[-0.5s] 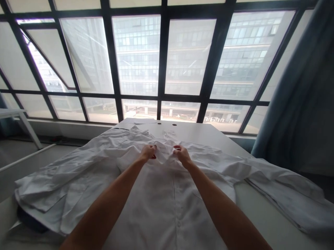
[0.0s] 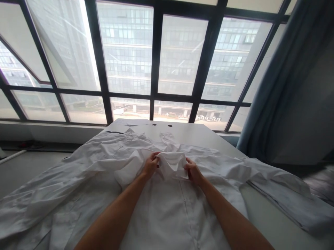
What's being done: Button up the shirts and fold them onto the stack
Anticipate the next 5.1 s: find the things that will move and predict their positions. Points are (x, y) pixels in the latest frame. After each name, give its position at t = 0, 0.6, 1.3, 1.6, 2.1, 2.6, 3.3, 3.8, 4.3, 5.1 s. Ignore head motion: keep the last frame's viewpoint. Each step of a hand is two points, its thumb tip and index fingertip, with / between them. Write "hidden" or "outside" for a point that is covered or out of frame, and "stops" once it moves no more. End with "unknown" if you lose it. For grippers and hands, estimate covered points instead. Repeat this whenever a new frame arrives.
white long-sleeved button-up shirt: (175, 205) (180, 216) (183, 215) (182, 216) (181, 218) (181, 213) (180, 197) (175, 193) (176, 194) (179, 201)
left hand: (162, 157)/(161, 154) (162, 159)/(162, 161) (163, 160)/(162, 158) (163, 161)/(161, 159) (163, 158)/(160, 160) (162, 158)/(160, 150) (166, 149)/(165, 142) unknown
right hand: (185, 167)/(180, 158) (184, 158)/(183, 163) (190, 159)/(188, 162) (192, 163)/(187, 157) (190, 162)/(189, 157) (189, 165)/(183, 163) (186, 147)/(186, 139) (205, 165)/(204, 160) (212, 156)/(214, 153) (174, 171)/(179, 172)

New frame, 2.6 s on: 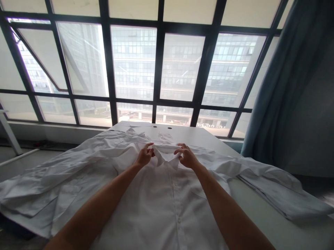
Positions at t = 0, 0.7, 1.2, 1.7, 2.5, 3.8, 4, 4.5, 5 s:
white long-sleeved button-up shirt: (170, 198) (170, 185) (168, 186) (168, 184) (169, 189) (169, 190) (169, 190) (170, 192) (171, 203)
left hand: (155, 149)/(155, 143) (160, 142)/(159, 136) unknown
right hand: (180, 157)/(175, 155) (178, 140)/(178, 134) (198, 161)/(198, 156) (204, 151)/(207, 149) (167, 163)/(171, 163) (167, 161)/(168, 161) (167, 159)/(168, 161) (169, 159)/(170, 162) (169, 182)/(174, 185)

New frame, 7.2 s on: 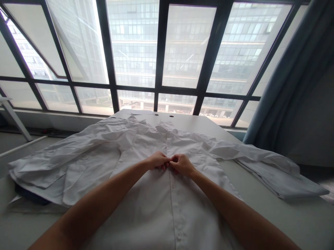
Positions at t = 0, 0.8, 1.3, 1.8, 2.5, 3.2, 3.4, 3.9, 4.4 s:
white long-sleeved button-up shirt: (170, 185) (170, 183) (170, 187) (170, 184) (165, 165) stops
left hand: (173, 159)/(168, 165) (171, 160)/(168, 165) (168, 162)/(169, 160) (165, 160)/(165, 161) (159, 131)/(160, 131) (160, 128)/(160, 128) (160, 129)/(160, 127) (160, 126)/(165, 121) (154, 128)/(155, 130)
right hand: (170, 163)/(170, 164) (171, 160)/(174, 165) (170, 164)/(171, 165) (171, 167)/(179, 164) (160, 133)/(164, 135) (166, 138)/(166, 136) (163, 137)/(166, 137) (182, 134)/(179, 130) (187, 133)/(182, 129)

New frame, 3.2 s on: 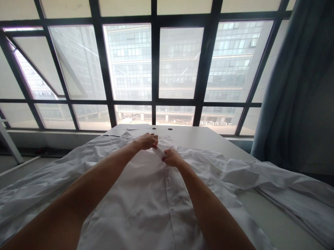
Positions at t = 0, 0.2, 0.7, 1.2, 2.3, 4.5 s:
white long-sleeved button-up shirt: (162, 200) (162, 201) (161, 197) (164, 200) (163, 193) (160, 237)
left hand: (156, 148)/(155, 148) (155, 150)/(155, 147) (154, 147)/(160, 141) (147, 150)/(149, 152) (133, 138)/(131, 139) unknown
right hand: (163, 160)/(163, 158) (160, 160)/(163, 160) (182, 154)/(179, 148) (188, 154)/(181, 149) (190, 141)/(194, 143) (152, 202)/(155, 195)

